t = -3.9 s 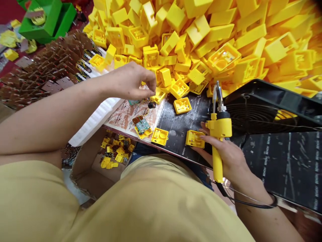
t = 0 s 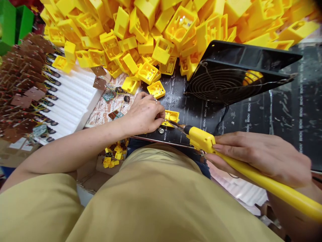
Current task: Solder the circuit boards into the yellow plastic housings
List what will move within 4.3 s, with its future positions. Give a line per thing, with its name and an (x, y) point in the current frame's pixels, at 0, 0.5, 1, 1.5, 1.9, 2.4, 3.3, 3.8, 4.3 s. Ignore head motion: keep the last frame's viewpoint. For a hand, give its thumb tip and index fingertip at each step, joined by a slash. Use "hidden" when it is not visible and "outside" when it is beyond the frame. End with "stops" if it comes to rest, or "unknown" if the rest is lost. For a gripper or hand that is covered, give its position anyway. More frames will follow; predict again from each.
yellow soldering gun: (202, 140) (203, 139) (210, 141) (200, 140) (212, 138) (206, 140) (211, 137) (232, 131) (204, 105)
left hand: (160, 118)/(159, 122) (161, 117)/(159, 121) (162, 116)/(157, 121) (162, 117)/(158, 121) (162, 118)/(158, 121) (161, 118)/(158, 121) (162, 117)/(159, 121) (157, 114)/(157, 115) (160, 117)/(159, 119)
right hand: (205, 154)/(215, 155) (210, 155)/(214, 158) (216, 157)/(224, 158) (207, 154)/(213, 158) (200, 179)/(212, 166) (212, 155)/(221, 155) (219, 147)/(224, 148) (232, 147)/(260, 129) (177, 136)/(180, 122)

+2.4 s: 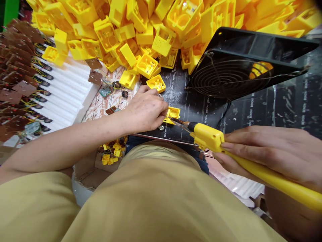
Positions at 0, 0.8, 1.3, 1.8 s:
yellow soldering gun: (208, 137) (214, 133) (236, 128) (207, 99)
right hand: (214, 152)/(225, 153) (222, 144)/(228, 145) (235, 143)/(269, 125) (177, 133)/(182, 118)

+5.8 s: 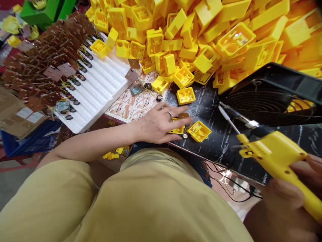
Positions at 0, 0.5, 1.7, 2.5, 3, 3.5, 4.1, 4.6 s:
yellow soldering gun: hidden hidden (197, 90) (294, 126) (259, 105) (216, 79) (217, 125) (218, 120)
yellow plastic housing: (177, 127) (173, 127) (173, 127) (180, 133) hidden hidden hidden hidden
yellow housing with circuit board: (154, 123) (161, 123) (161, 123) hidden hidden hidden hidden hidden
yellow plastic housing: (186, 96) (186, 96) (186, 96) (186, 96) (186, 96) (192, 100) (193, 132) (198, 133)
yellow plastic housing: (184, 77) (184, 77) (184, 77) (184, 77) (184, 77) (180, 86) (174, 126) (181, 133)
yellow plastic housing: hidden hidden hidden hidden hidden (167, 61) (171, 102) (171, 103)
yellow plastic housing: (160, 85) (160, 85) (160, 85) (160, 85) (160, 85) (160, 85) (160, 85) (159, 94)
left hand: (178, 132)/(188, 114) (156, 102)/(157, 101) (158, 95)/(163, 96) (186, 148)/(203, 130) (145, 135)/(149, 128) (169, 91)/(185, 81) (169, 129)/(175, 119) (173, 108)/(179, 94)

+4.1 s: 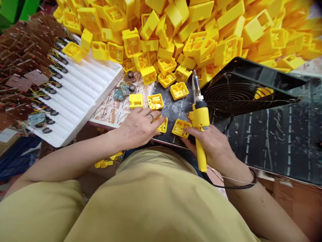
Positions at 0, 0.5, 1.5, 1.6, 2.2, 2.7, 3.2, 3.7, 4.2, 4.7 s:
yellow soldering gun: (200, 119) (200, 114) (194, 115) (194, 115) (204, 109) (215, 116) (221, 102) (206, 67) (178, 74) (196, 74)
yellow plastic housing: (162, 125) (169, 131) (177, 125) (177, 125) (185, 124) (182, 125) stops
yellow plastic housing: (156, 101) (156, 103) (169, 126) stops
yellow plastic housing: (136, 101) (138, 106) (144, 117) (146, 119) (154, 123) stops
circuit board with wired buzzer: hidden hidden hidden hidden hidden hidden hidden (156, 101) (155, 106) (169, 115)
circuit board with wired buzzer: (125, 89) (125, 89) (125, 89) (125, 89) (125, 89) (134, 94) (144, 100) (152, 105) (141, 113) hidden
circuit board with wired buzzer: (119, 94) (119, 94) (119, 94) (119, 94) (119, 94) (128, 96) (139, 98) (149, 100) (127, 111) (121, 98)
left hand: (158, 129)/(162, 118) (159, 107)/(163, 93) (143, 108)/(148, 105) (142, 109)/(145, 107) (153, 125)/(159, 107) (139, 88)/(136, 84) unknown
right hand: (185, 135)/(185, 130) (175, 140)/(179, 126) (177, 132)/(176, 122) (176, 132)/(176, 122) (184, 132)/(185, 116) (194, 130)/(197, 119) (193, 124)/(195, 112) (163, 107)/(177, 93) (152, 117)/(166, 96) (169, 113)/(190, 93)

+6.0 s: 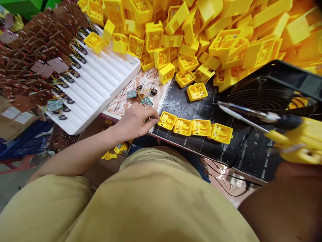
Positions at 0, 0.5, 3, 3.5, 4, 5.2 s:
yellow soldering gun: (227, 125) (211, 146) (199, 138) (217, 134) (240, 129) (254, 132)
circuit board with wired buzzer: (146, 101) (146, 101) (146, 101) (146, 101) (146, 101) (146, 70)
circuit board with wired buzzer: (131, 94) (131, 94) (131, 94) (131, 94) hidden (136, 64)
left hand: (156, 120)/(156, 122) (157, 120)/(156, 122) (161, 115)/(160, 116) (160, 115)/(159, 117) (150, 95)/(150, 95) (159, 33)/(145, 47)

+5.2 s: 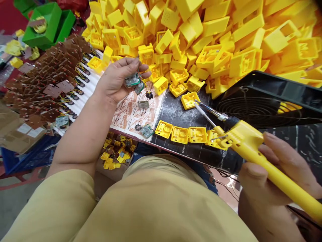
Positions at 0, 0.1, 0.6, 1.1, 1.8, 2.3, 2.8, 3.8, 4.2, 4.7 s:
yellow soldering gun: (243, 140) (250, 134) (189, 88) (200, 81) (201, 94) (210, 126) (219, 158) (265, 137) (196, 117) hidden
circuit board with wired buzzer: (139, 87) (148, 90) (168, 111) (172, 104) (167, 112) hidden hidden hidden hidden hidden
circuit board with wired buzzer: (132, 81) (141, 83) (161, 104) (130, 73) (127, 80) stops
circuit board with wired buzzer: (143, 105) (150, 104) (150, 101) (150, 98) stops
left hand: (147, 58)/(139, 68) (149, 64)/(147, 73) (167, 96)/(167, 92) (138, 79)/(138, 59) (177, 94)/(177, 97) (168, 124)/(169, 127) (175, 127)/(170, 129) (173, 127)/(171, 130) (169, 129)/(172, 130) (170, 127)/(168, 130)
right hand: (240, 159)/(274, 139) (228, 155)/(250, 134) (166, 115)/(168, 103) (178, 110)/(179, 96) (174, 119)/(174, 109) unknown

